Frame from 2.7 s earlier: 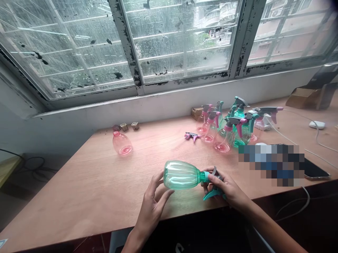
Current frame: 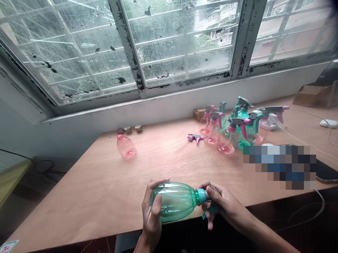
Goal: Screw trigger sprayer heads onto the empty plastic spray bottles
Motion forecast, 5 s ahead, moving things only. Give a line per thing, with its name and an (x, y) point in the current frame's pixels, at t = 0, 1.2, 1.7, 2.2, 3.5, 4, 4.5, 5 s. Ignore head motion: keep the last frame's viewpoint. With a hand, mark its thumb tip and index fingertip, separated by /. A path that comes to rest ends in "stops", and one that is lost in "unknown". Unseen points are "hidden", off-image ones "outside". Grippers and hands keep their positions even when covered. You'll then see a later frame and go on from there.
green spray bottle with gray and teal trigger head: (177, 201) (208, 143) stops
pink translucent plastic bottle: (126, 146) (126, 146) (126, 146) (127, 149) (172, 183) (178, 183) (180, 181) (182, 181)
pink and gray trigger sprayer head: (195, 138) (195, 138) (195, 138) (194, 139) (238, 162) (217, 179) (212, 181) (213, 184)
left hand: (158, 192)/(165, 184) (181, 195)/(181, 179) (140, 157)/(131, 147) (131, 145)/(129, 143) (175, 195)/(163, 172) (179, 197)/(163, 171) (177, 195)/(160, 169) (179, 193)/(166, 169)
right hand: (205, 187)/(198, 194) (208, 125)/(209, 122) (209, 127)/(213, 119) (175, 144)/(176, 139) (228, 165)/(225, 156) (205, 182)/(205, 164) (203, 181)/(201, 172) (203, 184)/(202, 181)

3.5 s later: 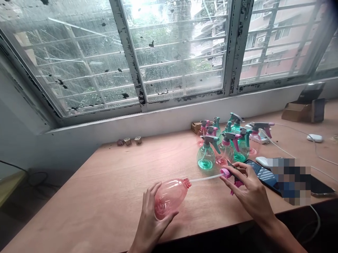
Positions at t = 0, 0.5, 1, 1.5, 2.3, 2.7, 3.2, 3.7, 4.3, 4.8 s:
pink translucent plastic bottle: (171, 197) (177, 196) (179, 195) (180, 194) (181, 195) (182, 195) (182, 190) (183, 192) (182, 193) (186, 191)
pink and gray trigger sprayer head: (233, 176) (215, 192) (210, 195) (211, 198) (213, 198) (213, 200) (212, 197) (214, 197) stops
left hand: (174, 209)/(163, 184) (178, 211)/(162, 184) (176, 210)/(160, 182) (178, 207)/(166, 182) (180, 212)/(163, 182) (179, 210)/(166, 182) (171, 205)/(167, 184) (170, 207)/(167, 190) (164, 205)/(163, 193) (174, 211)/(170, 194)
right hand: (224, 178)/(222, 169) (203, 195)/(203, 177) (202, 194)/(200, 186) (201, 198)/(200, 195) (204, 195)/(201, 195) (210, 191)/(204, 196) (208, 185)/(202, 193) (208, 184)/(203, 194) (208, 190)/(202, 196) (210, 183)/(205, 197)

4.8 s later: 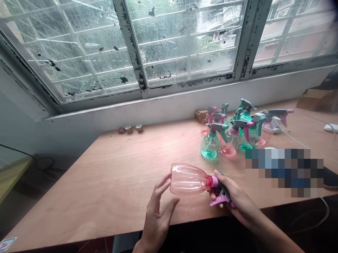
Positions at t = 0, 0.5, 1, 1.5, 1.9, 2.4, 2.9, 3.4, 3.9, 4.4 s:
pink translucent plastic bottle: (189, 180) (187, 183) (182, 199) (179, 205) (175, 204) (185, 189) (185, 142) (198, 132) stops
pink and gray trigger sprayer head: (220, 188) (221, 187) (218, 204) (216, 219) (208, 203) (217, 192) (186, 127) (200, 117) stops
left hand: (175, 198)/(171, 182) (174, 197)/(168, 175) (162, 189)/(165, 172) (155, 183)/(171, 176) (154, 194)/(161, 183) (184, 207)/(177, 174) (187, 144)/(184, 139) (193, 143)/(192, 137) (157, 182)/(158, 168) (152, 193)/(151, 178)
right hand: (215, 172)/(207, 185) (212, 179)/(207, 188) (207, 203)/(201, 197) (213, 229)/(201, 207) (208, 193)/(197, 200) (211, 189)/(203, 187) (199, 194)/(196, 174) (197, 195)/(194, 178) (205, 183)/(202, 169) (208, 181)/(206, 169)

